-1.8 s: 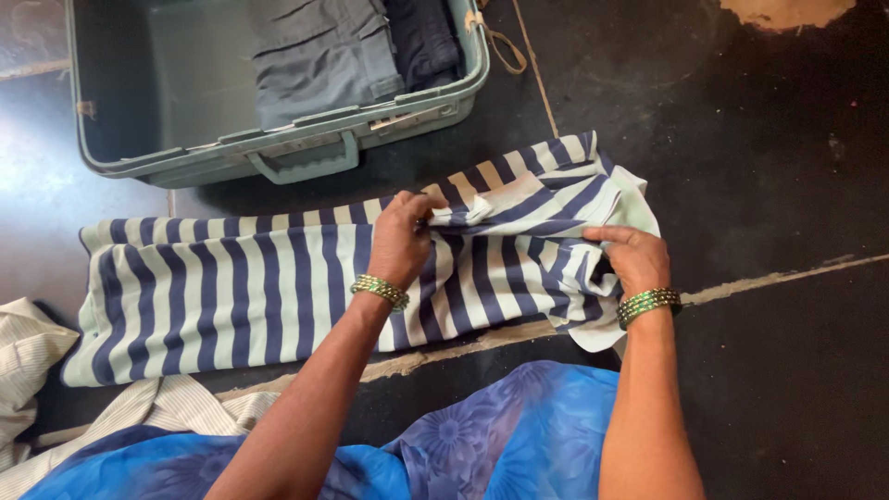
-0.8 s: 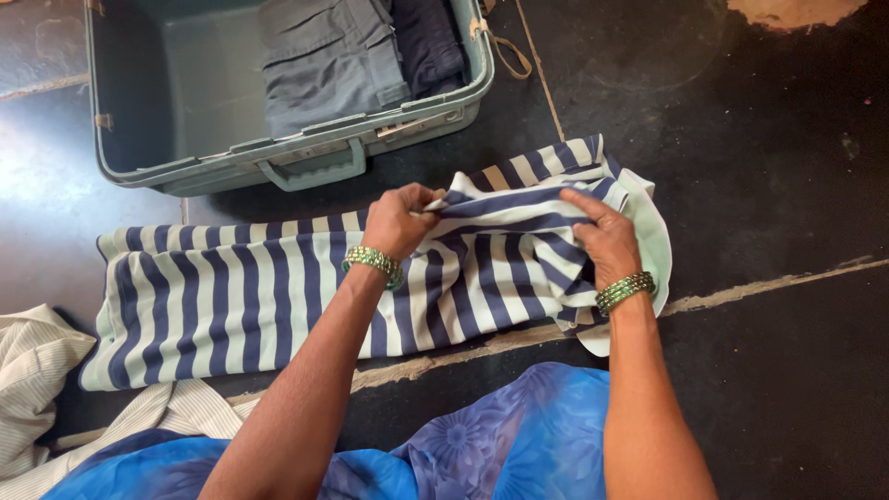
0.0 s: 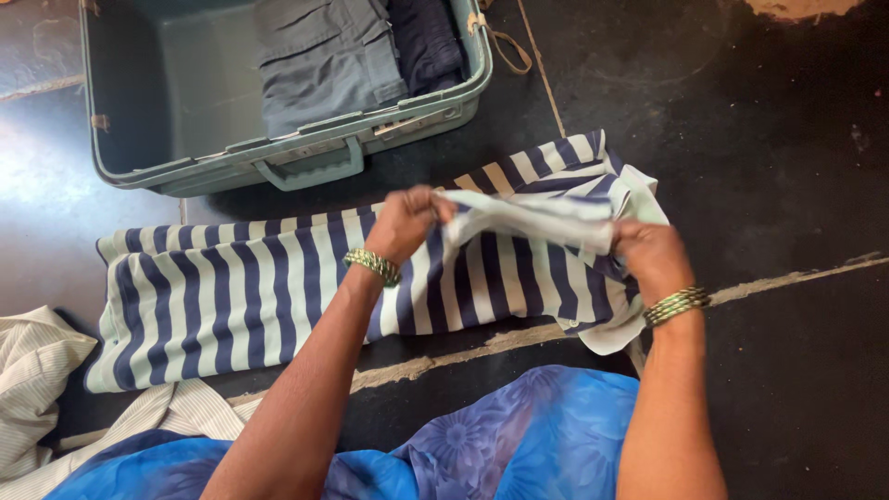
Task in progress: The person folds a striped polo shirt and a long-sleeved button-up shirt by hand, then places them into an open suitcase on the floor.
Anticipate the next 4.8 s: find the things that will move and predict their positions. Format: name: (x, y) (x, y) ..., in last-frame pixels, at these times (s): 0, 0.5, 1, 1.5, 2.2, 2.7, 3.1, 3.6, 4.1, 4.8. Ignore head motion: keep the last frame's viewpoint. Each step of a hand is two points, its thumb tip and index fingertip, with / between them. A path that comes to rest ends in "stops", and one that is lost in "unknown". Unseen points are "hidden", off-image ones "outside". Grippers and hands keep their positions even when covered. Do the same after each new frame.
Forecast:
navy and white striped polo shirt: (396, 285) (381, 272) (382, 267) (384, 271) (374, 278) (374, 276) (367, 281) (328, 286) (346, 287) (379, 276)
left hand: (441, 213)/(450, 215) (453, 247)/(435, 233) (416, 254)/(399, 224) (246, 354)/(246, 359) (167, 341)/(154, 357) (167, 308)/(99, 300) (119, 320)/(98, 321) (229, 298)/(197, 267) (237, 300)/(213, 265) (254, 305)/(236, 270)
right hand: (614, 241)/(593, 231) (605, 260)/(602, 243) (626, 253)/(618, 228) (526, 284)/(520, 273) (537, 296)/(542, 283) (490, 298)/(492, 255) (492, 299)/(493, 259) (352, 325)/(348, 282) (445, 270)/(438, 247) (662, 272)/(675, 249)

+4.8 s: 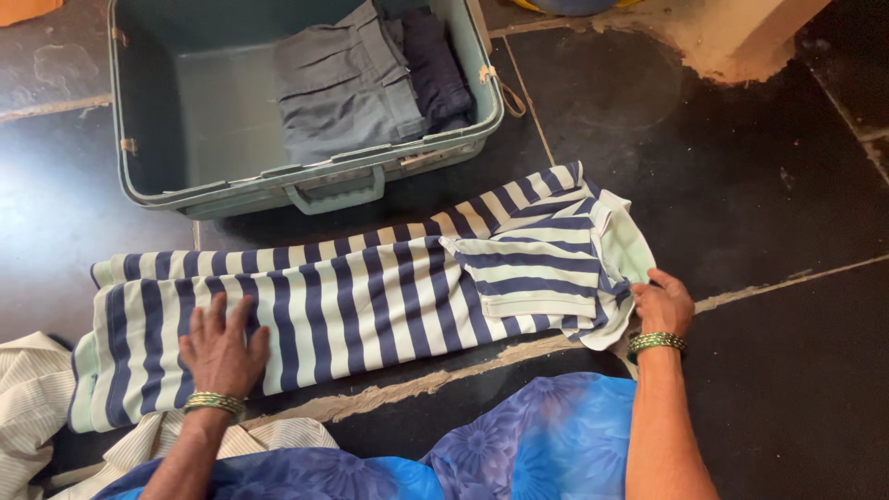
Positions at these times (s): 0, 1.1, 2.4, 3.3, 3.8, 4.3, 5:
navy and white striped polo shirt: (382, 303) (414, 297) (422, 297) (425, 302) (416, 298) (427, 297) (408, 288)
left hand: (266, 332)/(248, 298) (600, 231)/(584, 243) (572, 217)/(563, 218) (584, 206)/(576, 214) (570, 219)/(557, 201) (585, 206)/(578, 201) (565, 185)/(554, 187)
right hand: (645, 289)/(652, 269) (591, 270)/(589, 247) (601, 286)/(601, 264) (625, 296)/(628, 286) (624, 291)/(621, 276) (616, 292)/(620, 276) (627, 290)/(624, 280)

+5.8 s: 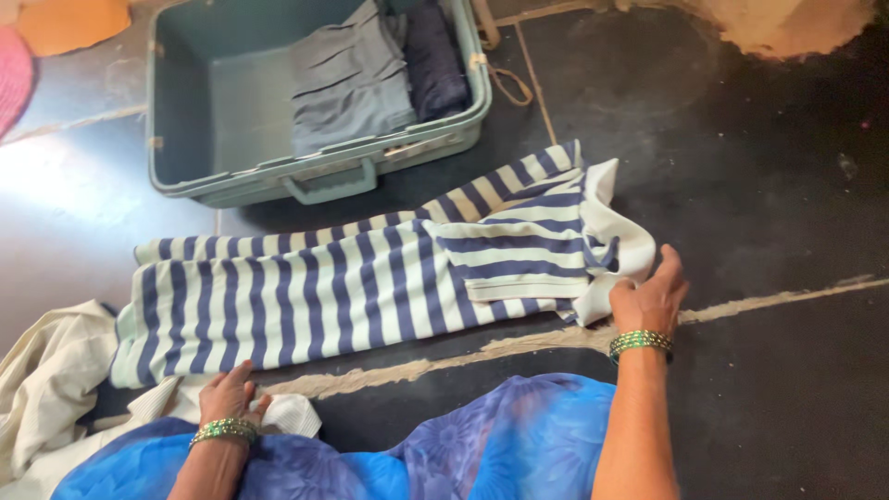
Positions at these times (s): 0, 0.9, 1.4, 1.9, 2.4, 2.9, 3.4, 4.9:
navy and white striped polo shirt: (382, 285) (356, 299) (444, 265) (438, 266) (306, 326) (384, 315) (383, 314) (422, 302)
left hand: (247, 363)/(235, 368) (190, 321)/(180, 316) (317, 325)/(301, 305) (295, 322)/(292, 310) (139, 350)/(136, 314) (355, 329)/(357, 302) (335, 349)/(316, 342) (301, 342)/(319, 342)
right hand: (628, 282)/(669, 247) (488, 315)/(482, 289) (504, 300)/(501, 281) (482, 304)/(478, 280) (390, 356)/(383, 322) (454, 305)/(455, 283) (462, 282)/(462, 241) (500, 283)/(507, 275)

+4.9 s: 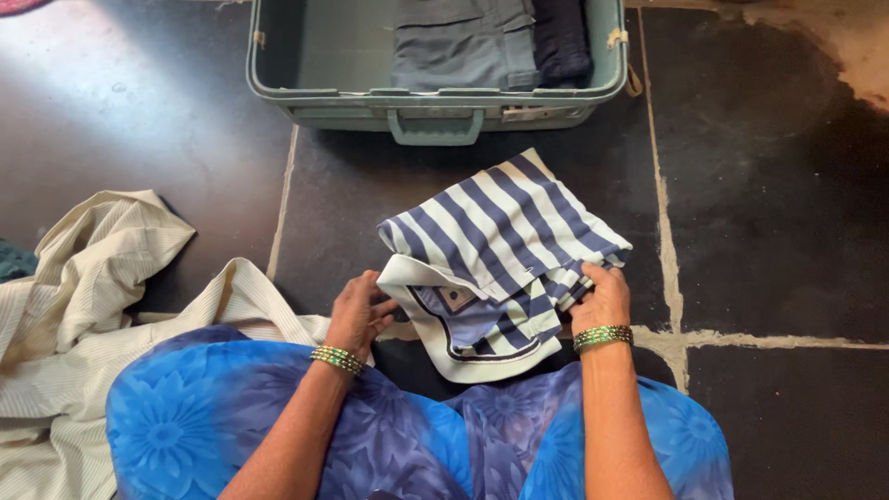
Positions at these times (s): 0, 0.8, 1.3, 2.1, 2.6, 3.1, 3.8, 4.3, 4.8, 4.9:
navy and white striped polo shirt: (500, 264) (499, 269) (503, 270) (491, 260) (487, 255) (497, 253) (502, 253) (506, 248) (496, 245) (496, 246)
left hand: (369, 273)/(379, 277) (402, 272)/(395, 243) (426, 273)/(416, 244) (391, 260)/(364, 250) (393, 276)/(375, 265) (399, 284)/(383, 258) (400, 285)/(391, 248) (410, 239)/(400, 195) (373, 223)/(389, 205) (378, 225)/(390, 204)
right hand: (587, 265)/(592, 258) (584, 268)/(596, 261) (607, 262)/(662, 237) (606, 244)/(611, 226) (583, 247)/(583, 225) (452, 275)/(461, 232) (451, 254)/(463, 225) (428, 269)/(433, 225) (435, 243)/(447, 247) (437, 244)/(447, 248)

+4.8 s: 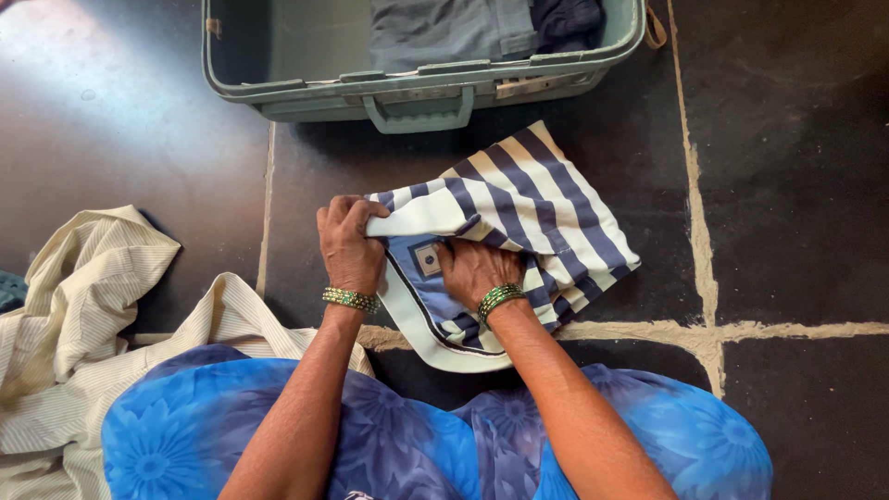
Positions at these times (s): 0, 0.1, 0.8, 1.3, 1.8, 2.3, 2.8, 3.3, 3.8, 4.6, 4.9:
left hand: (368, 231)/(381, 210) (374, 232)/(384, 208) (416, 245)/(429, 235) (407, 240)/(429, 219) (517, 381)/(512, 326) (451, 289)/(469, 299) (497, 323)/(466, 273) (493, 329)/(500, 319) (522, 365)/(504, 327) (489, 332)/(456, 274) (466, 336)/(469, 275)
right hand: (436, 246)/(452, 247) (439, 246)/(453, 247) (449, 230)/(460, 205) (444, 302)/(440, 261) (537, 311)/(554, 307) (565, 269)/(546, 274) (530, 295)/(522, 282) (556, 288)/(552, 292) (555, 282)/(554, 294) (517, 308)/(504, 285) (520, 306)/(505, 287)

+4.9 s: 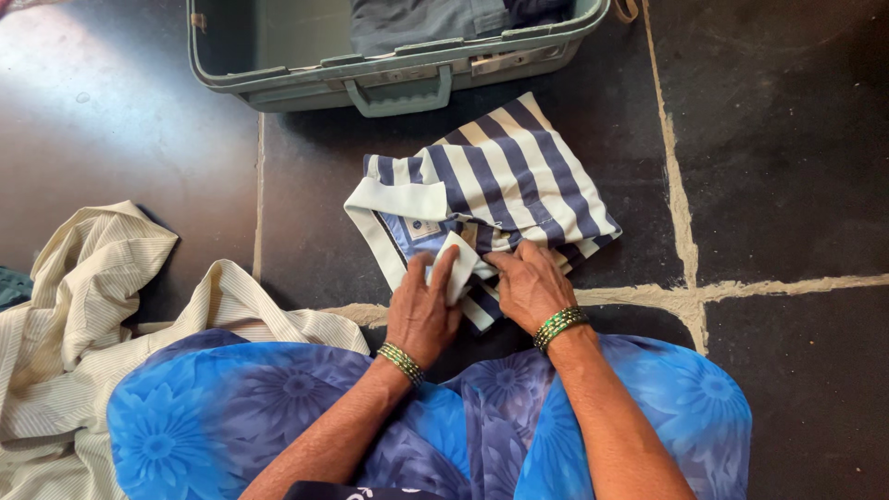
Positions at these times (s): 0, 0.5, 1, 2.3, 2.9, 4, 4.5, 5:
left hand: (452, 305)/(451, 245) (430, 274)/(428, 246) (435, 302)/(421, 270) (387, 259)/(359, 242) (402, 269)/(389, 252) (397, 272)/(383, 263) (439, 275)/(442, 240) (441, 222)/(466, 195)
right hand: (503, 273)/(488, 256) (481, 281)/(469, 257) (485, 285)/(477, 263) (466, 285)/(477, 256) (463, 286)/(473, 240) (462, 278)/(476, 245) (470, 281)/(468, 227) (482, 279)/(467, 235)

